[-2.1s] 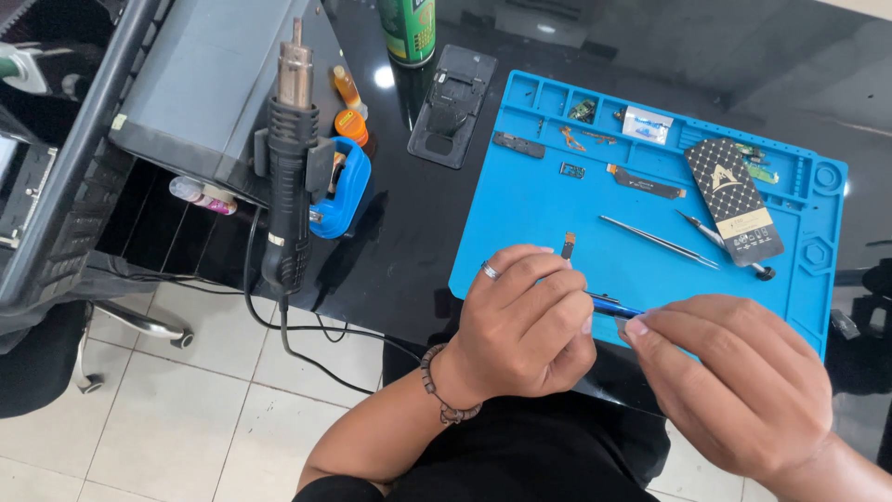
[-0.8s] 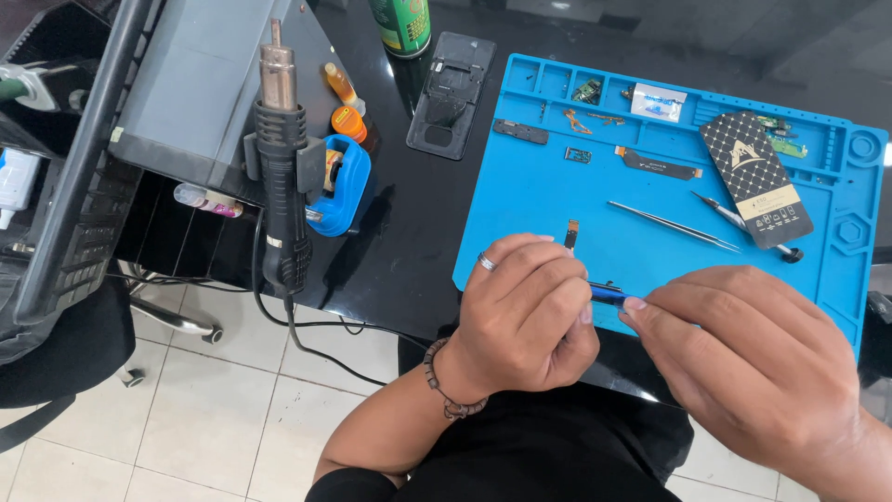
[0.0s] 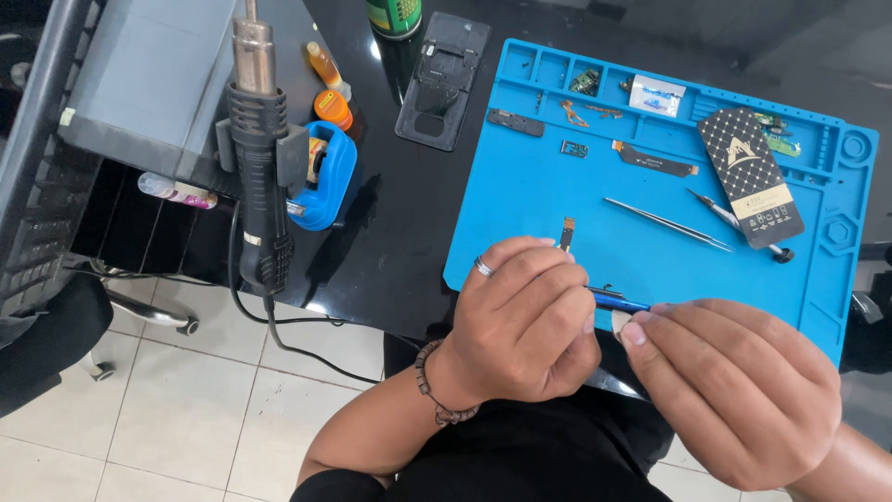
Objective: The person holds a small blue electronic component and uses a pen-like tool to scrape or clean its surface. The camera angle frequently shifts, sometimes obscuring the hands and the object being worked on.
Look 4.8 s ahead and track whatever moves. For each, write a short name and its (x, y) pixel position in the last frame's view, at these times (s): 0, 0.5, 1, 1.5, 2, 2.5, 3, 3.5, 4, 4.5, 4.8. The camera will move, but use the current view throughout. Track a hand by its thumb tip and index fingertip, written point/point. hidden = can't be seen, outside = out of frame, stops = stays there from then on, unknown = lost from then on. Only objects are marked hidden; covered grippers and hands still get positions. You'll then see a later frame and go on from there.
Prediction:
small thin pry pick: (620, 322) (619, 315) (616, 319) (617, 320) (641, 326) (636, 328) (627, 328) (624, 322) (622, 317) (626, 321) (627, 323)
right hand: (638, 361)/(632, 335) (634, 334)/(637, 330) (629, 361)/(625, 334) (625, 336)/(635, 329) (641, 335)/(656, 330) (655, 357)/(646, 340) (634, 366)/(633, 341) (630, 353)/(629, 335) (634, 348)/(632, 333) (637, 333)/(642, 332) (635, 333)/(644, 330)

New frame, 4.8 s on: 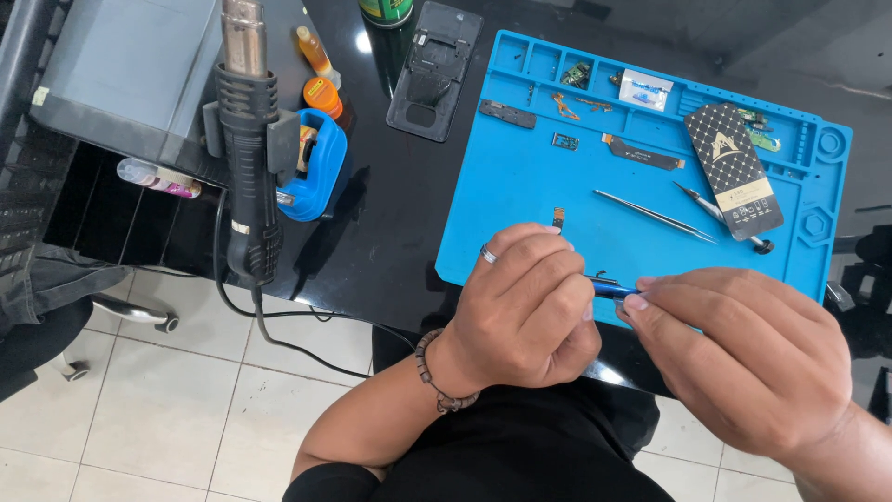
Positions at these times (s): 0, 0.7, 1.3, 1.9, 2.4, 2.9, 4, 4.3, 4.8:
small thin pry pick: (622, 310) (651, 310) (630, 311) (623, 307) stops
left hand: (576, 302)/(583, 289) (585, 295)/(587, 285) (580, 301)/(583, 290) (574, 303)/(581, 291) (572, 301)/(580, 291) (572, 300)/(580, 289) (564, 287)/(575, 281) stops
right hand: (630, 318)/(638, 316) (643, 323)/(664, 313) (638, 332)/(639, 320) (630, 334)/(631, 317) (631, 333)/(633, 318) (628, 341)/(625, 319) (629, 316)/(633, 301) stops

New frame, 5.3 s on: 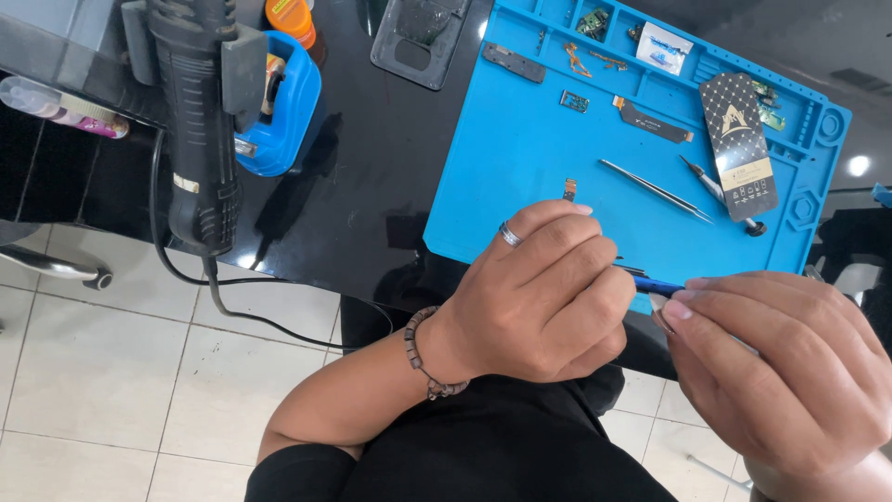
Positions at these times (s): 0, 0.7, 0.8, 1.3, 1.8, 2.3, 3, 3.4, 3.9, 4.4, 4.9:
blue phone with flex cable: (644, 283) (644, 276) (644, 276) (639, 272) (636, 274) (639, 280) (639, 283) (648, 280) (660, 280) (669, 275) (680, 273)
small thin pry pick: (658, 304) (651, 298) (650, 298) (648, 295) (651, 294) (649, 302) (659, 306) (679, 304) (694, 303) (696, 289) (696, 281)
left hand: (612, 296)/(617, 285) (617, 293)/(618, 280) (617, 295)/(620, 280) (611, 285)/(616, 274) (609, 287)/(616, 274) (611, 293)/(616, 283) (607, 294)/(610, 286) (608, 290)/(616, 285) (626, 295)/(627, 282) (636, 280)/(634, 272) (651, 284)/(643, 274)
right hand: (666, 315)/(670, 314) (661, 307)/(656, 305) (655, 311)/(656, 308) (658, 306)/(657, 303) (661, 305)/(657, 294) (652, 319)/(656, 313) (661, 314)/(673, 311) (683, 302)/(704, 309) (697, 300)/(709, 300) (703, 286)/(710, 285) (695, 282)/(710, 285)

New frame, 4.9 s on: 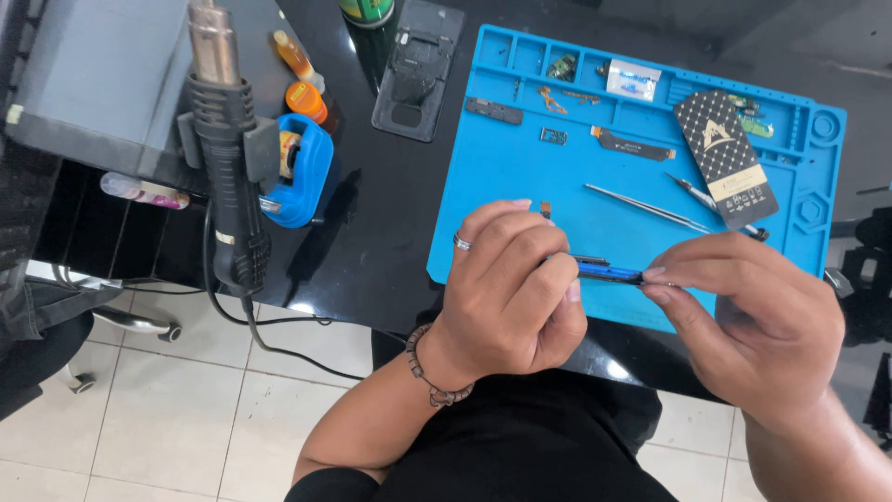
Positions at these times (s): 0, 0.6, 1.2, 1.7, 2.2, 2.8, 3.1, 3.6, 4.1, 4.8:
blue phone with flex cable: (592, 271) (584, 279) (579, 278) (578, 280) (579, 282) (576, 281) (575, 279) (573, 281) stops
small thin pry pick: (645, 282) (609, 293) (600, 293) (598, 297) (599, 301) (595, 299) (593, 297) (593, 297) (594, 300) (597, 305)
left hand: (566, 281)/(567, 275) (561, 292)/(569, 276) (553, 289)/(561, 284) (550, 292)/(559, 286) (550, 295)/(559, 286) (550, 296)/(558, 287) (550, 300)/(556, 288) stops
right hand: (643, 283)/(658, 284) (617, 297)/(623, 294) (618, 299)/(610, 296) (610, 311)/(605, 304) (610, 313)/(609, 305) (604, 316)/(600, 307) (599, 314)/(599, 307) (603, 310)/(601, 302) (604, 310)/(602, 300) (601, 320)/(602, 313)

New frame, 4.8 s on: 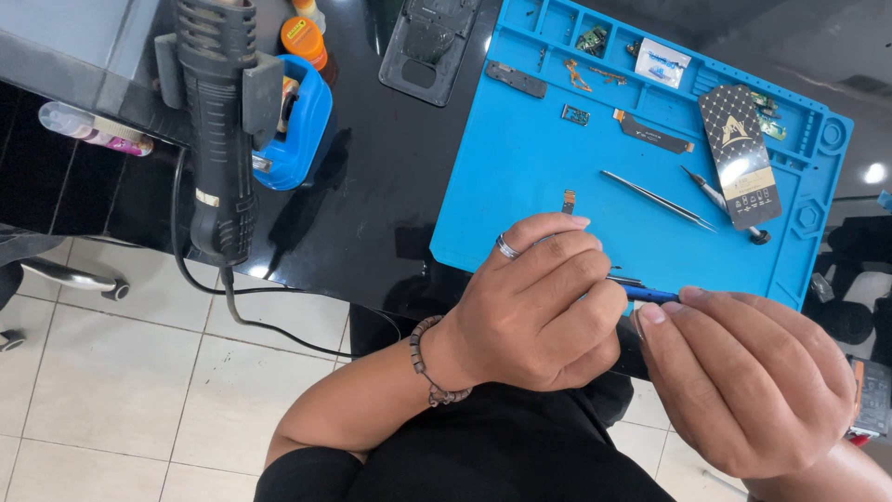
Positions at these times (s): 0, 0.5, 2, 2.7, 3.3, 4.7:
blue phone with flex cable: (634, 291) (635, 294) (678, 254) (692, 271) (678, 280) (661, 260)
small thin pry pick: (640, 310) (639, 312) (707, 279) (713, 291) (707, 293) (668, 286)
left hand: (611, 313)/(613, 299) (612, 313)/(612, 299) (651, 266)/(640, 254) (668, 293)/(654, 279) (659, 312)/(649, 297) (644, 281)/(634, 270)
right hand: (643, 325)/(646, 318) (646, 327)/(647, 313) (711, 286)/(720, 275) (714, 302)/(721, 288) (708, 307)/(721, 294) (684, 291)/(681, 279)

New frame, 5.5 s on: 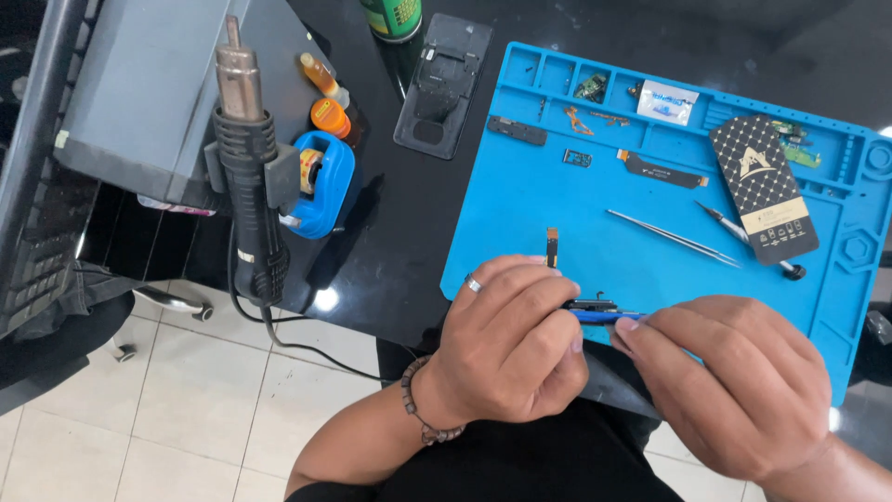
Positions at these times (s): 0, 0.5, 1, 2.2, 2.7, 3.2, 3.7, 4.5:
blue phone with flex cable: (591, 314) (591, 300) (595, 308) (617, 304) (612, 300) (612, 302) (610, 289) (593, 286)
small thin pry pick: (615, 332) (612, 325) (695, 297) (668, 314) (667, 306) (665, 307) (677, 297) (625, 313)
left hand: (572, 327)/(573, 314) (568, 321)/(571, 315) (569, 324)/(571, 317) (588, 326)/(581, 314) (583, 317)/(578, 310) (582, 316)/(578, 310) (578, 303)/(578, 293) (560, 296)/(567, 293)
right hand: (627, 332)/(626, 322) (628, 333)/(621, 319) (716, 299)/(702, 285) (678, 312)/(676, 312) (673, 309)/(676, 313) (670, 309)/(669, 312) (665, 304)/(673, 291) (628, 321)/(632, 313)

